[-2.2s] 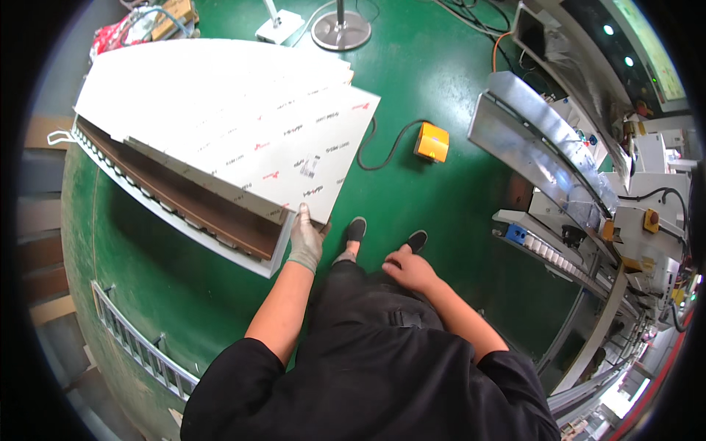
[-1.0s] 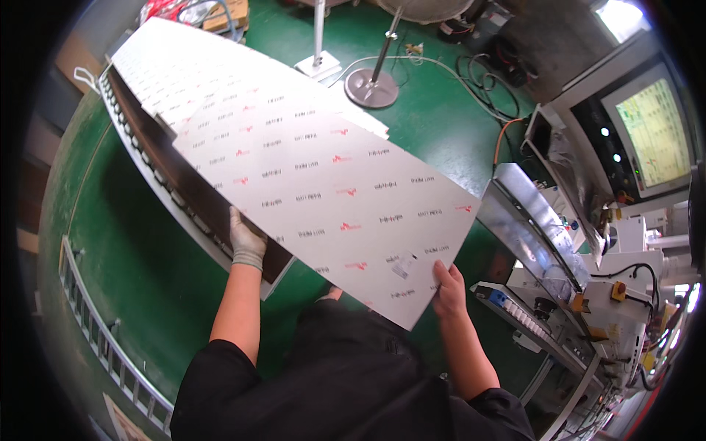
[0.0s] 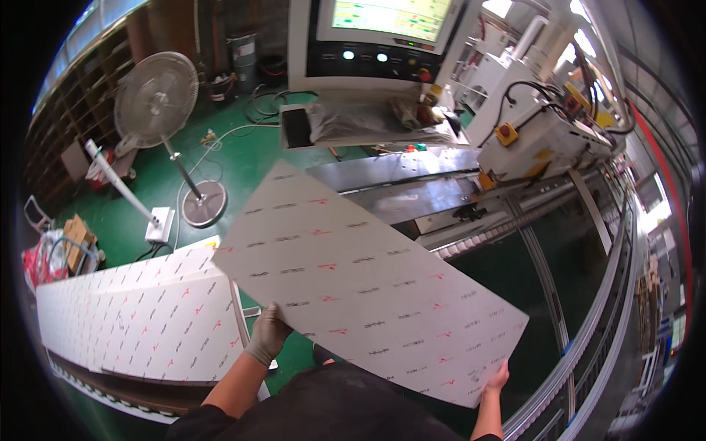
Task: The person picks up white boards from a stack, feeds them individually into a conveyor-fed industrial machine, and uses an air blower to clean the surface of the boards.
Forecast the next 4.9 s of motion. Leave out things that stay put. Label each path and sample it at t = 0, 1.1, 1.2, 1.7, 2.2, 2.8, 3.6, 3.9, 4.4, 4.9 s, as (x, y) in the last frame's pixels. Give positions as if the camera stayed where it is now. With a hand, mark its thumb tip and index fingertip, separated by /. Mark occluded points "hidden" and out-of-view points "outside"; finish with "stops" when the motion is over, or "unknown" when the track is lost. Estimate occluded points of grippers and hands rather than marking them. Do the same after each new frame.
white board with printed film: (359, 292) (423, 319) (422, 316) (431, 298) (437, 279) (453, 271) (511, 251) (589, 209) stops
left hand: (273, 305)/(288, 299) (433, 200)/(427, 189) (432, 204)/(426, 193) (341, 220)/(341, 213) (370, 225)/(351, 207) (404, 222)/(382, 202) (457, 199)/(443, 188) (441, 236)/(435, 219) (256, 372)/(258, 375) (225, 362)/(231, 363)
right hand: (506, 360)/(496, 353) (474, 436)/(466, 434) (474, 437)/(466, 434) (490, 431)/(481, 428) (497, 417)/(486, 414) (517, 406)/(505, 408) (546, 352)/(549, 357) (514, 274)/(520, 269) (401, 259)/(405, 259) (407, 246)/(409, 245)

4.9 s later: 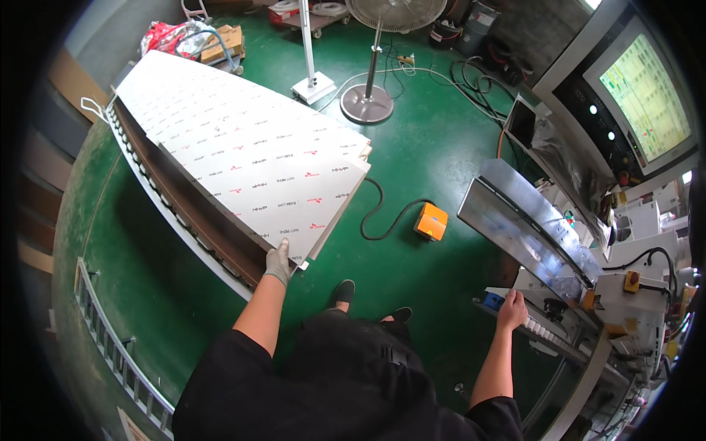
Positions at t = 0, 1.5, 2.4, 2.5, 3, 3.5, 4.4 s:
white board with printed film: (270, 176) (415, 378) (497, 343) (504, 338) (519, 325) (543, 348) (579, 380)
left hand: (284, 239)/(286, 243) (329, 288)/(351, 290) (464, 317)/(455, 317) (468, 314)/(459, 314) (485, 279)/(469, 284) (520, 298)/(505, 306) (533, 332)/(536, 320)
right hand: (511, 290)/(510, 291) (422, 439)/(418, 430) outside outside outside outside (532, 373)/(542, 371)

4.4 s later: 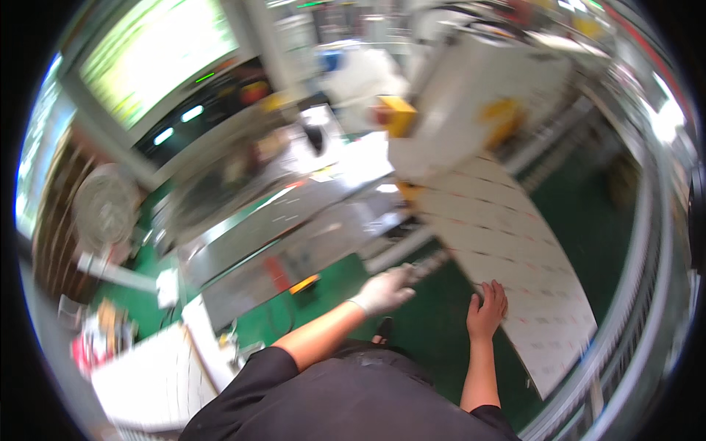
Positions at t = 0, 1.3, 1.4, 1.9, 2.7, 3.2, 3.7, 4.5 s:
white board with printed film: (160, 380) (171, 396) (173, 394) (175, 399) outside outside (264, 440) (283, 389)
left hand: (410, 292)/(407, 273) (227, 403)/(232, 395) (228, 401)/(234, 394) (227, 404)/(236, 399) outside/(270, 438) (241, 431)/(249, 422) (252, 406)/(269, 404) (261, 372)/(275, 375)
right hand: (479, 302)/(489, 289) (291, 352)/(298, 348) (295, 367)/(300, 361) (302, 410)/(306, 404) (357, 423)/(357, 419) (440, 425)/(444, 422) outside outside

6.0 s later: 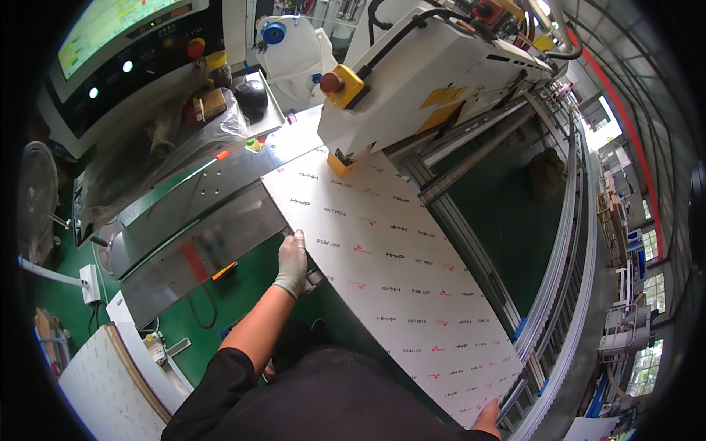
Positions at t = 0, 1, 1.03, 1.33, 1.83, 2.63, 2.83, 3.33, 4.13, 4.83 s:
white board with printed film: (397, 270) (489, 251) (489, 251) (489, 251) (489, 251) hidden hidden hidden hidden hidden
orange air blow gun: (223, 154) (223, 154) (223, 154) (223, 154) hidden hidden hidden (103, 233) (115, 368) (140, 357)
left hand: (298, 231)/(307, 241) (238, 327)/(221, 311) (224, 333)/(208, 319) (192, 416)/(195, 417) (180, 426)/(188, 427) (193, 432)/(198, 431) (197, 424)/(204, 429) (140, 356)/(143, 351) (124, 365)/(126, 365) (166, 434)/outside
right hand: (495, 394)/(489, 401) (353, 355)/(356, 353) (353, 352)/(355, 351) (380, 312)/(381, 314) (285, 388)/(286, 377) (243, 153)/(227, 160) (258, 141)/(249, 143) (133, 236)/(137, 240) (135, 357)/(144, 352) (160, 352)/(166, 346)

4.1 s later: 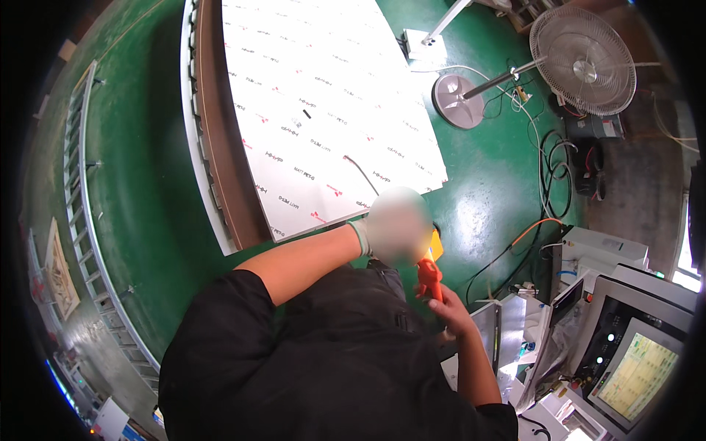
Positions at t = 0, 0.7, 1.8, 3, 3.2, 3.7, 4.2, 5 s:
long white board with printed film: (320, 105) (310, 74) (312, 55) (296, 25) (290, 27) (284, 33) (305, 29) (330, 4)
orange air blow gun: (429, 276) (424, 304) (449, 294) (337, 212) (307, 160) (353, 123) (456, 228) (437, 85)
left hand: (411, 245)/(409, 244) (263, 181)/(243, 175) (266, 178)/(252, 178) (269, 157)/(250, 154) (273, 156)/(255, 154) (268, 155)/(252, 157) (301, 143)/(283, 124) (393, 102)/(382, 79)
right hand: (430, 299)/(422, 284) (423, 320)/(424, 317) (442, 314)/(444, 306) (356, 224)/(358, 195) (328, 177)/(331, 147) (359, 140)/(368, 143) (452, 235)/(461, 233) (431, 97)/(430, 97)

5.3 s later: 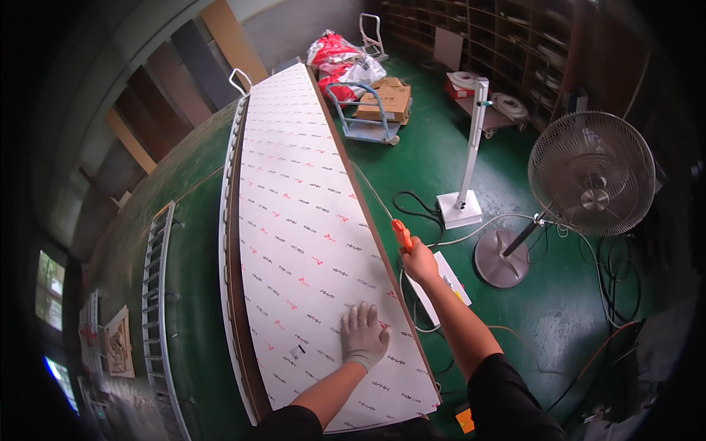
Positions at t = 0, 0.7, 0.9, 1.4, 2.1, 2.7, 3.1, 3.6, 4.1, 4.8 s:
long white board with printed film: (303, 232) (293, 262) (311, 282) (325, 331) (314, 308) (319, 283) (319, 288) (322, 314) (312, 329) (291, 338)
orange air blow gun: (402, 235) (428, 366) (453, 416) outside outside outside outside hidden hidden hidden
left hand: (385, 328)/(372, 306) (384, 325)/(373, 306) (388, 355)/(391, 339) (275, 370)/(262, 352) (281, 391)/(274, 380) (275, 385)/(271, 376) (273, 381)/(279, 377) (276, 401)/(276, 391) (282, 408)/(283, 396) (241, 440)/(245, 439)
right hand: (403, 250)/(409, 246) (429, 373)/(439, 367) (439, 426)/(447, 423) outside outside outside unknown

